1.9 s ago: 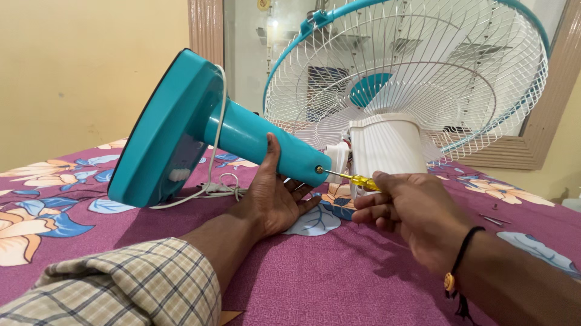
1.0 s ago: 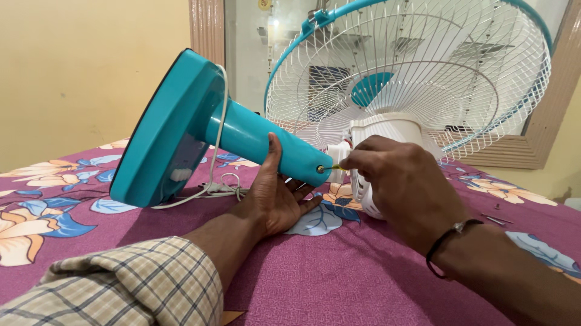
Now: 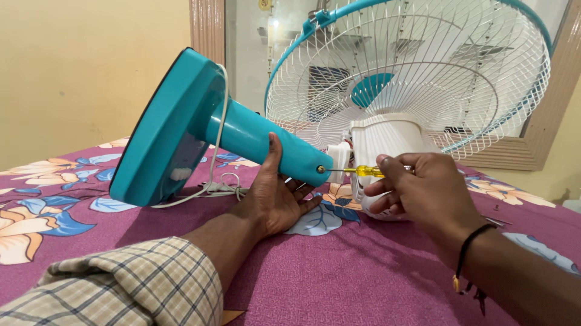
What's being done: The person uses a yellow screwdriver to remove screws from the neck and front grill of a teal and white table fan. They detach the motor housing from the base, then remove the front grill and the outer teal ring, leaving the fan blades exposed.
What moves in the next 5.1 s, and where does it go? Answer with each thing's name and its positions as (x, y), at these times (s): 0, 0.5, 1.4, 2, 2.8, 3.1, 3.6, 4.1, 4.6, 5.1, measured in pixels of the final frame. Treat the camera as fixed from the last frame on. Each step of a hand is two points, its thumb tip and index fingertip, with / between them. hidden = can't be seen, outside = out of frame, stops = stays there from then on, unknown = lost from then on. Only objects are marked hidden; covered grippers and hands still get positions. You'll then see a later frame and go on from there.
yellow screwdriver: (365, 171) (360, 175) (343, 168) (363, 173) (351, 170) (335, 172) (371, 169) (364, 173) (361, 172) (346, 168)
right hand: (379, 155)/(373, 183) (377, 163)/(367, 179) (365, 179)/(348, 175) (378, 158)/(369, 173) (353, 172)/(355, 169) (361, 192)/(347, 190) (387, 154)/(380, 163) (381, 159)/(375, 174) (371, 158)/(370, 178) (353, 170)/(341, 165)

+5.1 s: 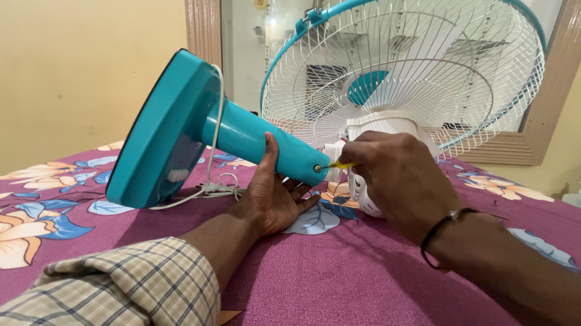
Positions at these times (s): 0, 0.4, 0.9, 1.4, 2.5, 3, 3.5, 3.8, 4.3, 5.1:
yellow screwdriver: (343, 165) (363, 164) (362, 170) (360, 173) hidden (365, 163) (359, 174) (358, 179) (356, 185) (339, 172)
right hand: (350, 167)/(337, 162) (366, 167)/(366, 156) (376, 160)/(370, 176) (373, 162)/(366, 175) (342, 179)/(338, 181) (369, 168)/(365, 169) (376, 163)/(365, 181) (375, 166)/(364, 188) (374, 173)/(357, 187) (361, 187)/(338, 168)

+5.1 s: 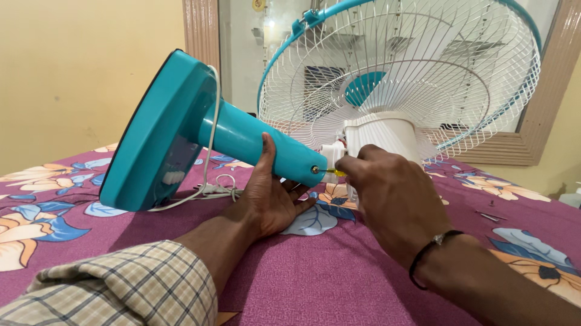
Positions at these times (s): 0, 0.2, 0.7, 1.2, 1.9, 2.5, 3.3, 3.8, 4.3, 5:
yellow screwdriver: (340, 172) (335, 169) (354, 175) (356, 179) (346, 171) (350, 166) (342, 236) (353, 240) stops
left hand: (260, 137)/(301, 157) (261, 137)/(299, 157) (261, 136)/(300, 158) (262, 136)/(302, 156) (262, 136)/(301, 157) (262, 137)/(301, 156) (260, 135)/(302, 154) (264, 134)/(309, 157) (264, 136)/(306, 156) (285, 143)/(306, 157)
right hand: (362, 188)/(338, 168) (365, 180)/(343, 168) (360, 163)/(356, 182) (369, 166)/(360, 188) (351, 164)/(355, 180) (365, 167)/(352, 171) (344, 224)/(346, 215) (328, 176)/(325, 162) (322, 178)/(320, 166) (319, 174)/(323, 166)

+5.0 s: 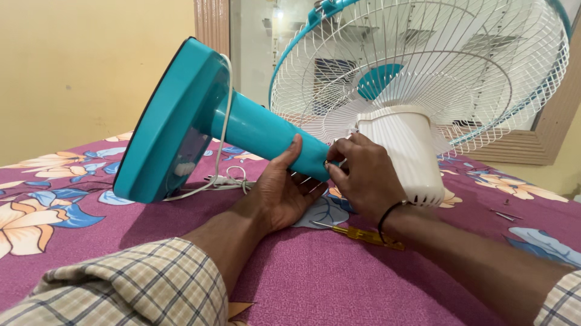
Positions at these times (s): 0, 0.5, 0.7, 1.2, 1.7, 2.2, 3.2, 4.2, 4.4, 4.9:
long metal screw: (327, 163) (326, 164) (327, 163) (329, 162) (330, 161) (327, 162) (328, 163) (329, 161) (349, 160) (344, 196)
left hand: (295, 135)/(315, 151) (292, 131)/(321, 153) (293, 132)/(318, 152) (292, 132)/(317, 151) (293, 132)/(315, 150) (292, 132)/(316, 149) (291, 131)/(315, 150) (293, 131)/(316, 149) (292, 132)/(317, 151) (307, 150)/(313, 155)
right hand: (329, 167)/(332, 160) (325, 173)/(336, 164) (328, 168)/(336, 166) (329, 172)/(333, 160) (332, 162)/(337, 154) (324, 165)/(337, 161) (328, 168)/(335, 164) (330, 157)/(340, 159) (353, 145)/(354, 151) (344, 177)/(343, 184)

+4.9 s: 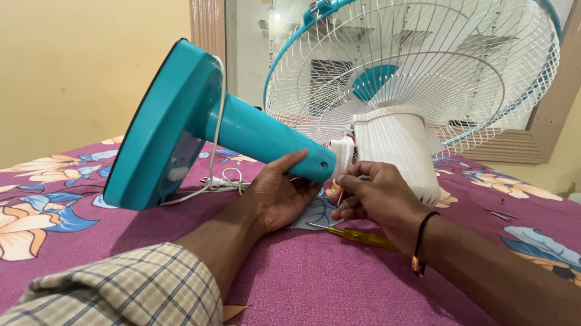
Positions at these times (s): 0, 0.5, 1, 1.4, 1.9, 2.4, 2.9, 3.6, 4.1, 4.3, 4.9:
long metal screw: (340, 197) (345, 192) (389, 189) (443, 219) (481, 224) (490, 241) (500, 241) (515, 231) (515, 242) (521, 244) hidden
left hand: (302, 152)/(309, 157) (295, 182)/(307, 175) (309, 172)/(318, 190) (366, 186)/(380, 191) (457, 225)/(472, 204) (448, 244)/(455, 210) (445, 226)/(436, 220) (489, 231)/(494, 233) (483, 236)/(482, 225) (494, 221)/(494, 209) (396, 151)/(390, 139)
right hand: (340, 179)/(339, 186) (352, 176)/(345, 186) (400, 181)/(397, 189) (454, 205)/(450, 216) (500, 226)/(497, 230) (498, 244)/(505, 243) (499, 244)/(517, 247) (527, 239)/(531, 238) (523, 251)/(531, 245) (531, 237)/(534, 238) (515, 189)/(516, 188)

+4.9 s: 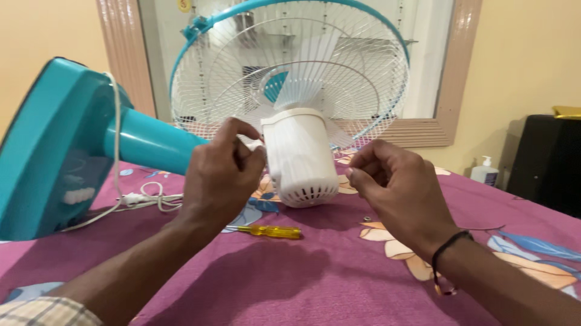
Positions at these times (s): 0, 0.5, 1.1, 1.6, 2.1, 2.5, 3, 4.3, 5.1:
teal fan base with neck: (93, 148) (93, 148) (93, 148) (84, 146) (79, 149) (76, 150) (23, 152) (68, 159) (70, 169)
fan head with white motor housing and grill: (293, 104) (293, 104) (291, 108) (294, 107) (290, 107) (288, 108) (295, 106) (291, 107) (282, 106)
left hand: (259, 151)/(253, 141) (171, 180)/(166, 183) (198, 174)/(167, 181) (195, 152)/(215, 160) (192, 152)/(212, 161) (191, 149)/(206, 160) (142, 131)/(178, 136) (181, 155)/(177, 165) (169, 160)/(171, 194)
right hand: (354, 174)/(356, 174) (285, 176)/(286, 175) (274, 175)/(329, 150) (275, 176)/(326, 151) (274, 175)/(324, 151) (273, 173)/(318, 151) (278, 170)/(320, 154) (282, 170)/(321, 147) (279, 176)/(315, 143)

